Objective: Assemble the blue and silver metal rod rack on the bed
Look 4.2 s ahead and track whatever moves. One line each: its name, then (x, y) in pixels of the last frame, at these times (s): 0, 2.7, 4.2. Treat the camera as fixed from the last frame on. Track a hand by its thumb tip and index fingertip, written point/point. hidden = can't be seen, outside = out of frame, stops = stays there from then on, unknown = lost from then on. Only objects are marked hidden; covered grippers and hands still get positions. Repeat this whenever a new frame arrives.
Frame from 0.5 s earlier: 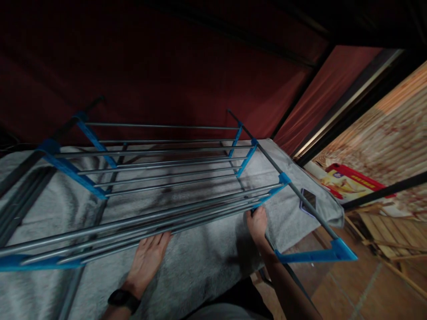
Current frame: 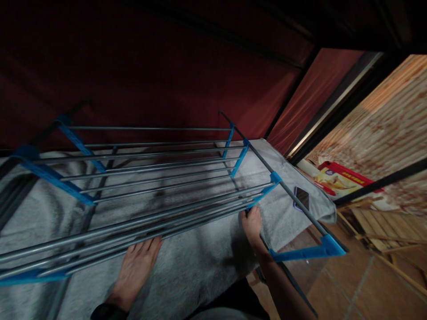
left hand: (156, 248)/(162, 239) (61, 302)/(56, 295) (143, 250)/(149, 242)

